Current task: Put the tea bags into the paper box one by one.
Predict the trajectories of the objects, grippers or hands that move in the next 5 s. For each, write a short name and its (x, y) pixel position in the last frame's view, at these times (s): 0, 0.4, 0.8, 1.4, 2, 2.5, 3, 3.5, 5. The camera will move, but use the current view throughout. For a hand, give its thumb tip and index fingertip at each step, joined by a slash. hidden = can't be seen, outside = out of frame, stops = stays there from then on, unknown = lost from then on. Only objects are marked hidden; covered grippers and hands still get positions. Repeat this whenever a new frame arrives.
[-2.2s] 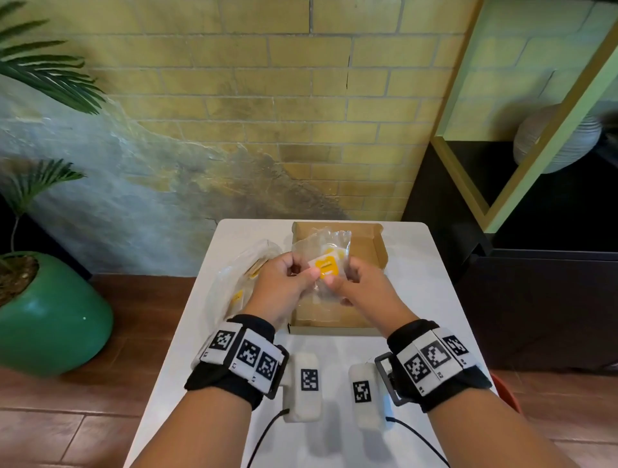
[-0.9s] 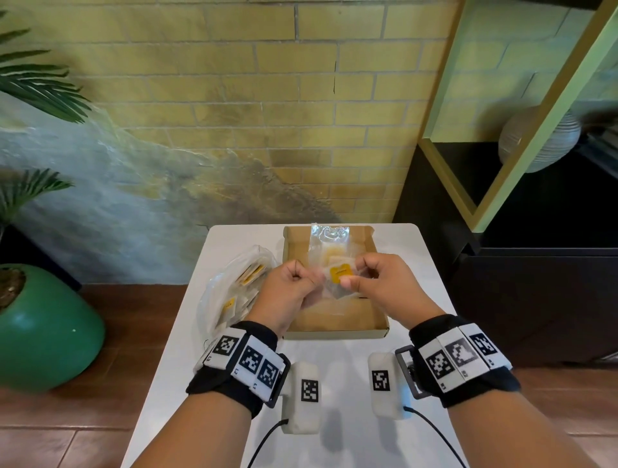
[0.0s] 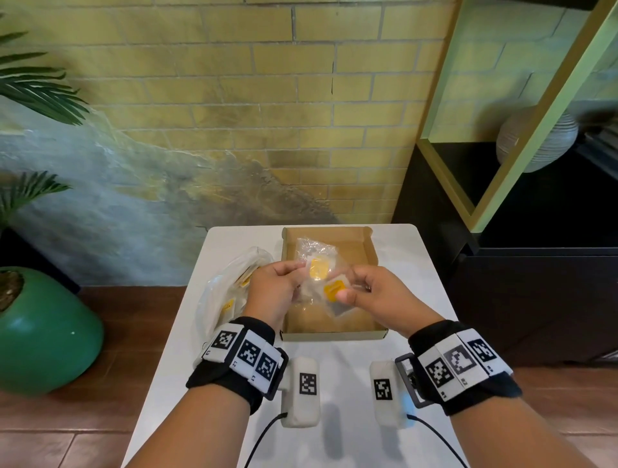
wrapped tea bags with yellow tags: (324, 277) (331, 274) (348, 271) (348, 278) (347, 266) (333, 286) (333, 312) (335, 314) (335, 308)
left hand: (307, 271)/(309, 266) (318, 282)/(310, 257) (287, 290)/(279, 285) (253, 302)/(237, 294) (343, 300)/(357, 285) (333, 289)/(333, 282) (322, 313)/(329, 308) (321, 312)/(325, 303) (307, 295)/(317, 296)
right hand: (335, 294)/(332, 291) (333, 275)/(340, 262) (343, 273)/(346, 266) (343, 279)/(358, 250) (347, 273)/(341, 269) (342, 288)/(337, 280) (351, 318)/(340, 305) (358, 313)/(345, 317) (368, 300)/(356, 303)

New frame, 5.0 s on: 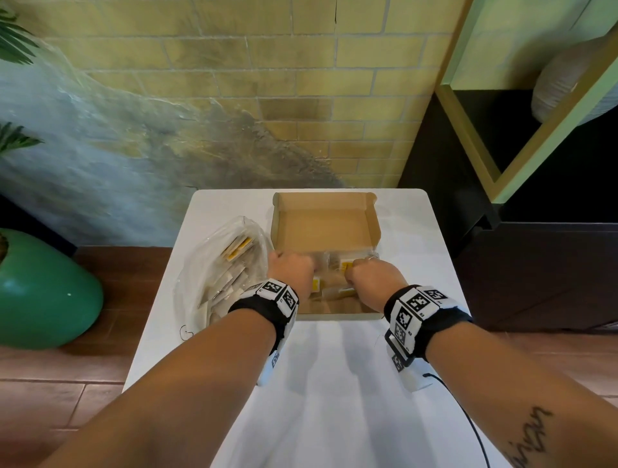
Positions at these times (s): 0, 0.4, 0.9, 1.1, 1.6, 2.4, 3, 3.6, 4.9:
wrapped tea bags with yellow tags: (330, 287) (335, 274) (337, 277) (336, 274) (336, 264) (335, 264) (334, 270) (340, 269) hidden
left hand: (300, 272)/(311, 272) (293, 266)/(303, 270) (288, 264)/(293, 265) (287, 264)/(293, 266) (285, 264)/(291, 266) (283, 267)/(289, 270) (282, 264)/(288, 266) (305, 256)/(311, 242) (277, 258)/(275, 256)
right hand: (367, 279)/(354, 281) (372, 264)/(360, 266) (371, 266)/(359, 267) (369, 262)/(355, 262) (368, 252)/(356, 250) (366, 253)/(354, 251) (372, 256)/(359, 257) (376, 275)/(361, 261) (341, 314)/(350, 313)

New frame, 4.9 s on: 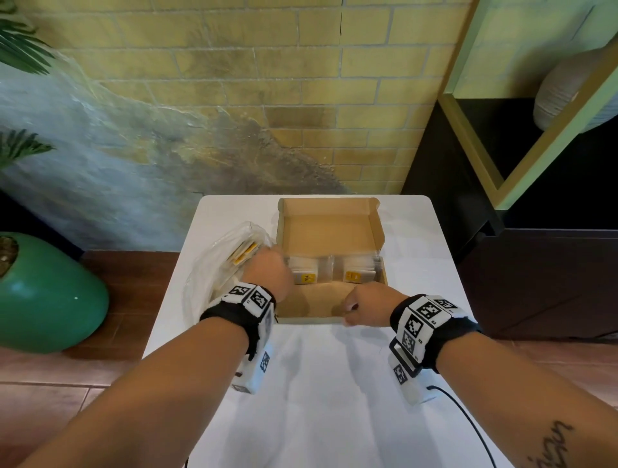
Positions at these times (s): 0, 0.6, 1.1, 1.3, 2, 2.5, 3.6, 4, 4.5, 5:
wrapped tea bag with yellow tag: hidden hidden (257, 272) (277, 280) (327, 260) (328, 252) (340, 264) (338, 266) (335, 268) (354, 255)
wrapped tea bag with yellow tag: hidden hidden hidden hidden hidden hidden hidden hidden (243, 264) (286, 264)
left hand: (282, 263)/(280, 260) (253, 293)/(244, 289) (239, 252)/(245, 253) (256, 270)/(268, 274) (249, 269)/(255, 269) (254, 280)/(252, 288) (260, 296)/(247, 283) (246, 276)/(237, 289) (229, 257)/(226, 271) (267, 248)/(268, 268)
right hand: (345, 318)/(354, 318) (355, 281)/(341, 279) (339, 281)/(333, 270) (337, 303)/(334, 290) (343, 262)/(344, 269) (343, 254)/(346, 262) (354, 265)/(356, 277) (354, 268)/(356, 278) (353, 269)/(353, 279) (380, 261)/(357, 259)

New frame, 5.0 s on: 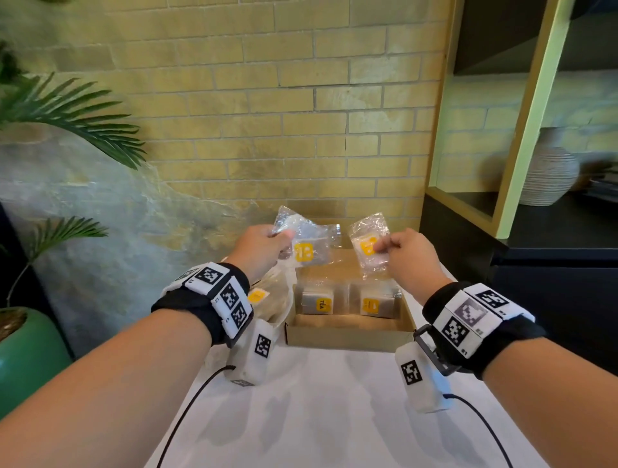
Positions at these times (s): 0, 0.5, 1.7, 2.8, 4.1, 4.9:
wrapped tea bag with yellow tag: (370, 245) (364, 269) (359, 254) (366, 285) (382, 289) (384, 314)
wrapped tea bag with yellow tag: (307, 245) (346, 238) (347, 239) (329, 290) (331, 287) (333, 315)
left hand: (291, 229)/(290, 245) (346, 237)/(341, 251) (346, 230)/(366, 233) (327, 294)/(330, 279) (322, 285)/(317, 286) (315, 305)/(320, 305)
right hand: (395, 249)/(372, 250) (358, 257)/(364, 266) (368, 240)/(365, 261) (382, 297)/(372, 290) (396, 282)/(393, 285) (397, 301)/(388, 298)

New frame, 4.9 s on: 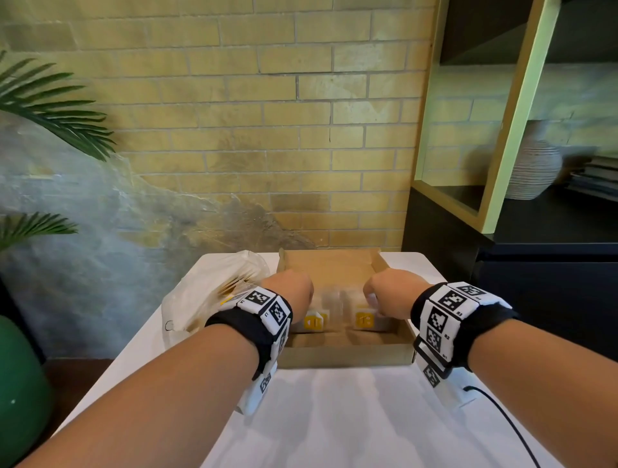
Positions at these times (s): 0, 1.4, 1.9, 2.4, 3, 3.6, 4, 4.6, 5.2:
wrapped tea bags with yellow tags: hidden hidden hidden hidden (286, 236) (323, 247) (321, 253) (320, 253) (332, 253)
left hand: (295, 307)/(301, 306) (301, 324)/(298, 323) (252, 311)/(243, 306) (249, 293)/(243, 298) (256, 240)/(270, 224) (300, 233)/(297, 220) (305, 238)/(308, 240) (303, 232)/(303, 252) (320, 236)/(313, 256)
right hand: (381, 300)/(372, 297) (361, 334)/(362, 325) (344, 308)/(341, 302) (342, 311)/(337, 307) (332, 283)/(329, 264) (340, 260)/(343, 251) (332, 262)/(341, 276) (331, 256)/(327, 250) (333, 252)/(328, 251)

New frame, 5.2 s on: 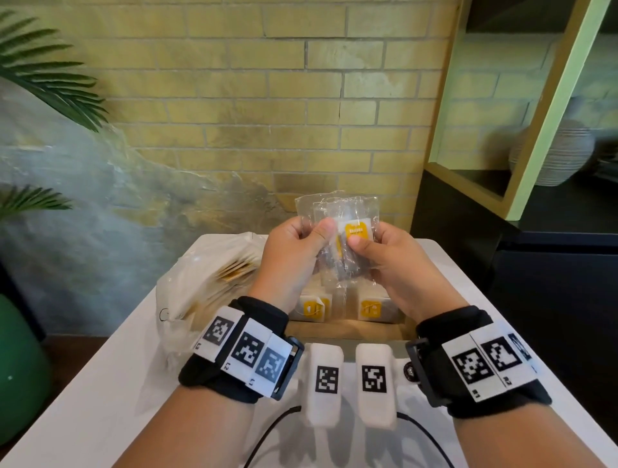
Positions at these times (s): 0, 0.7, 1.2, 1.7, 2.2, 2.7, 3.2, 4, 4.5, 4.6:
wrapped tea bags with yellow tags: (345, 236) (379, 220) (371, 223) (366, 225) (378, 218) (395, 214) (374, 224) (363, 290) (359, 310) (360, 310)
wrapped tea bag with yellow tag: hidden hidden hidden hidden (309, 221) (331, 237) (334, 244) (336, 300) (330, 314) (330, 314)
left hand: (332, 217)/(324, 240) (251, 269)/(248, 261) (250, 284)/(242, 280) (245, 249)/(256, 257) (291, 225)/(300, 215) (307, 240)/(335, 209) (323, 237)/(330, 225) (332, 282)/(331, 279) (328, 309)/(334, 294) (330, 305)/(335, 288)
right hand: (346, 235)/(340, 234) (380, 211)/(382, 209) (374, 213)/(374, 211) (366, 219)/(364, 211) (373, 212)/(370, 208) (391, 202)/(393, 195) (370, 215)/(369, 207) (355, 292)/(354, 281) (356, 305)/(352, 295) (357, 298)/(351, 291)

